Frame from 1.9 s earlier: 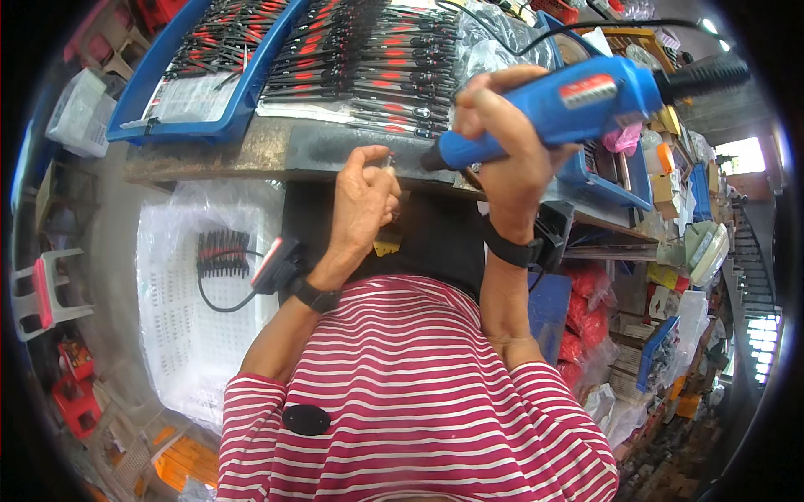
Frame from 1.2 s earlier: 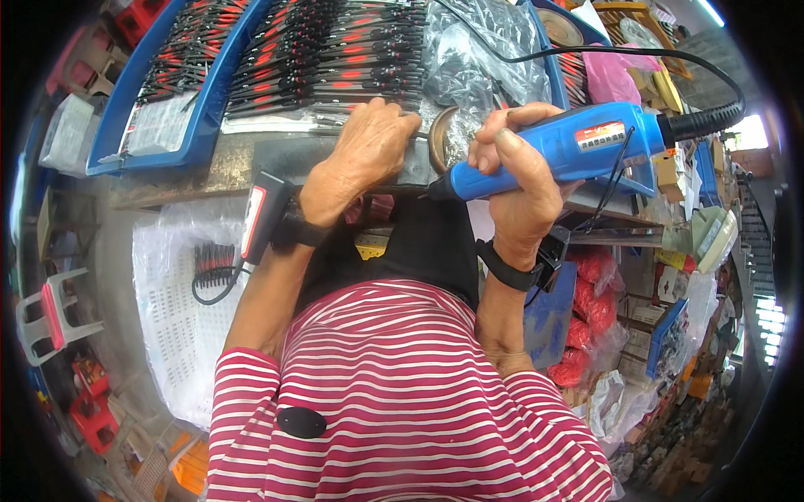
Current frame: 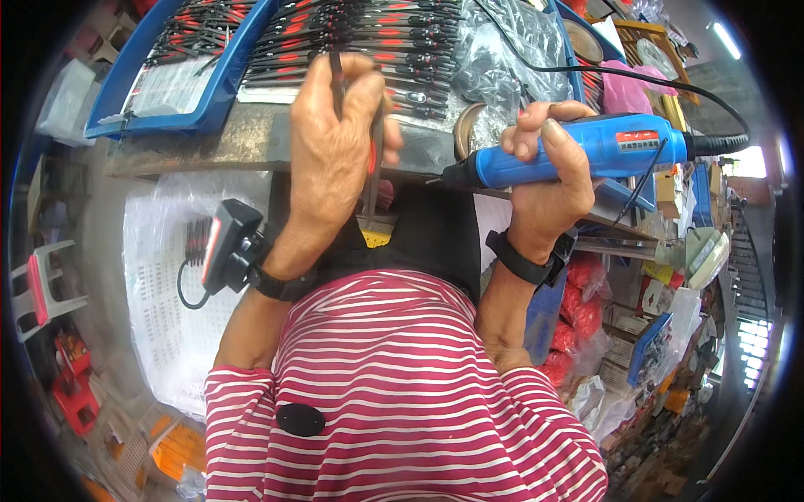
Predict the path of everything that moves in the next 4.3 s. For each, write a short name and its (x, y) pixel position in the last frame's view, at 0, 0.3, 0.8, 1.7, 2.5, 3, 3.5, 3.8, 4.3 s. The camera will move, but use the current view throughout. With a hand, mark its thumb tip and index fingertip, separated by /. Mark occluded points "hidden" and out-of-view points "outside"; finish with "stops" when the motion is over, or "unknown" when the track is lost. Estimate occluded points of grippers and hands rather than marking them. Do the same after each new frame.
blue electric screwdriver: (588, 149) (569, 133) (564, 117) (509, 79) (501, 71) (485, 77) (501, 73) (496, 74) (491, 71)
black and red drawing compass: (339, 107) (367, 208) (369, 199) (374, 186) stops
black and red drawing compass: (374, 157) (375, 214) (384, 208) (391, 201) stops
left hand: (382, 80)/(377, 75) (377, 154)/(387, 160) (391, 168)/(391, 153) (401, 165)/(389, 154) stops
right hand: (556, 129)/(560, 105) (523, 112)/(529, 95) (523, 93)/(522, 72) (439, 73)/(445, 48) (406, 100)/(404, 78) (402, 89)/(397, 88) (415, 85)/(404, 77) (408, 76)/(386, 71) (402, 62)/(414, 55)

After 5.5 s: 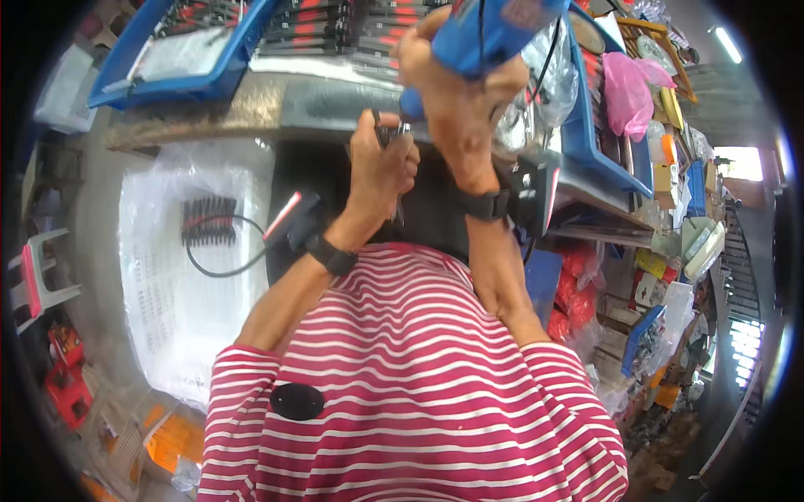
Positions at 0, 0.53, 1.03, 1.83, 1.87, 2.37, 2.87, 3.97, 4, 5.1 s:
blue electric screwdriver: (477, 40) (548, 92) (560, 94) (566, 91) (564, 90) (559, 97) (561, 102) (553, 102) (552, 102) (545, 98)
black and red drawing compass: (383, 151) (306, 143) (174, 256) (245, 234) (245, 234) (242, 230) (250, 223) (254, 223) stops
black and red drawing compass: (400, 169) (332, 149) (176, 248) (246, 228) (245, 228) (240, 225) (251, 219) (260, 222) (260, 222) (268, 219)
left hand: (410, 143)/(397, 130) (326, 127)/(326, 108) (168, 235)/(164, 240) (238, 234)/(236, 231) (237, 234)/(235, 232) (230, 235)/(227, 234) (244, 220)/(239, 221) (249, 222)/(247, 220) (249, 222)/(248, 220) (270, 229)/(263, 224)
right hand: (402, 65)/(403, 62) (539, 76)/(532, 45) (586, 74)/(576, 51) (587, 67)/(585, 58) (586, 68)/(582, 58) (579, 72)/(578, 63) (576, 78)/(578, 72) (567, 80)/(565, 71) (567, 80)/(564, 70) (554, 77)/(552, 70)

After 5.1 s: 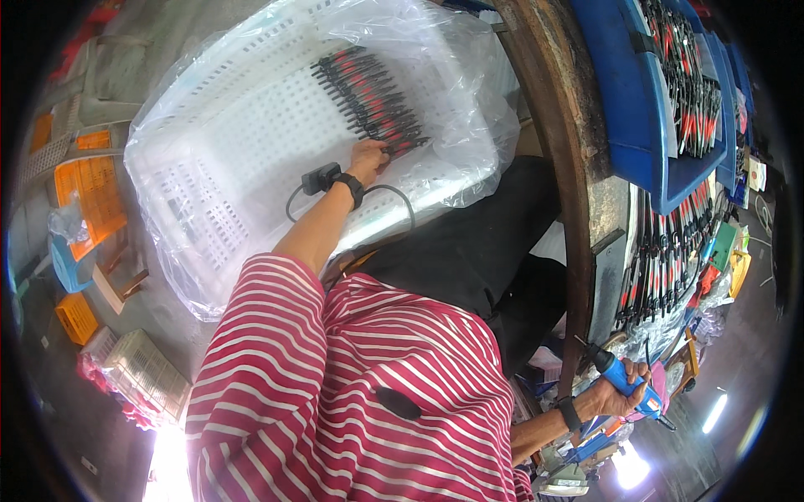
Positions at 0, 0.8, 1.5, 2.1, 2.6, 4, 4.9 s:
blue electric screwdriver: (629, 383) (627, 385) (627, 387) (625, 390) (619, 394) (609, 424) (611, 424)
left hand: (387, 155)/(387, 144) (397, 155)/(397, 153) (377, 159)/(374, 162) (368, 167)/(369, 164) (356, 154)/(356, 155) (657, 327)/(665, 330) (651, 289)/(659, 296)
right hand: (644, 387)/(647, 378) (642, 391)/(647, 380) (642, 393)/(647, 383) (640, 396)/(646, 385) (636, 406)/(643, 394) (609, 427)/(623, 412) (607, 421)/(619, 405)

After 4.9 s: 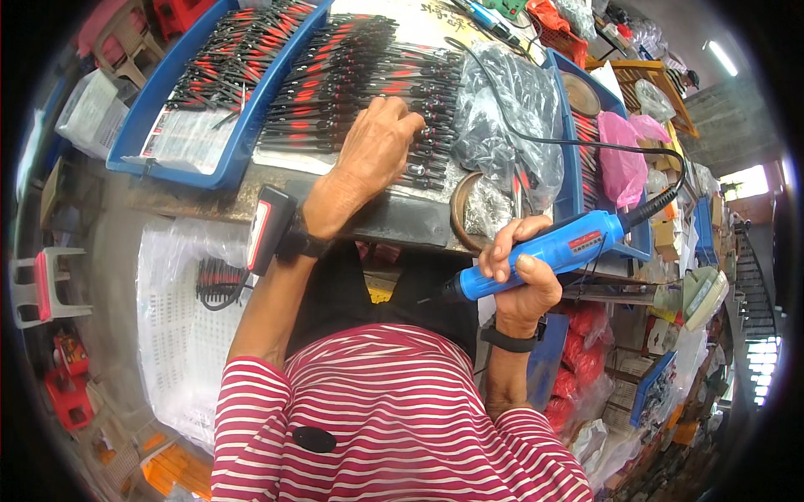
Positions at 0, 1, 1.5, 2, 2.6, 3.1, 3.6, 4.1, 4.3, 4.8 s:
blue electric screwdriver: (546, 254) (572, 230) (531, 180) (508, 174) (525, 188) (525, 186) (508, 178) (493, 179) stops
black and red drawing compass: (408, 125) (400, 136) (387, 260) (390, 262) (387, 265) (389, 259) stops
left hand: (405, 135)/(420, 123) (410, 145)/(407, 122) (395, 239)/(392, 218) (400, 245)/(395, 223) (389, 230)/(392, 222) (390, 231)/(391, 223) (395, 235)/(392, 224) (401, 237)/(393, 223) stops
right hand: (525, 261)/(525, 228) (582, 229)/(579, 190) (479, 166)/(491, 141) (444, 163)/(452, 145) (464, 178)/(476, 151) (466, 175)/(480, 151) (441, 171)/(451, 147) (437, 171)/(444, 147) (433, 172)/(440, 148) (418, 186)/(402, 173)

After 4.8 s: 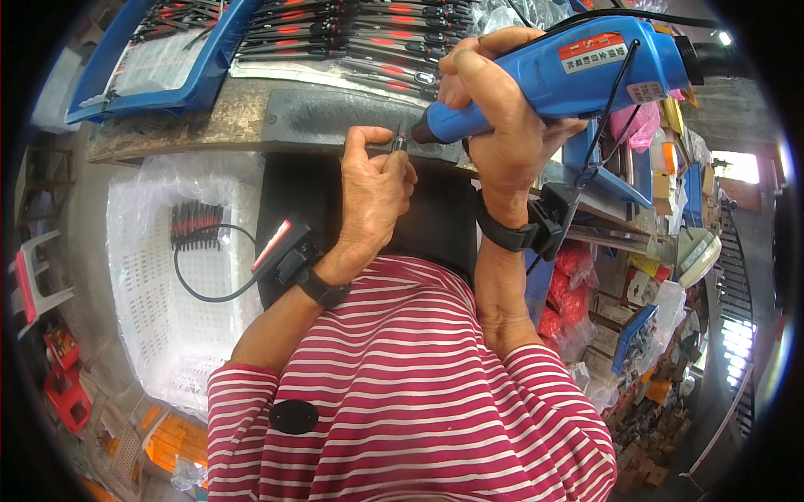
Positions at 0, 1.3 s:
blue electric screwdriver: (550, 75) (526, 57)
right hand: (454, 79)/(439, 58) (434, 66)/(420, 67)

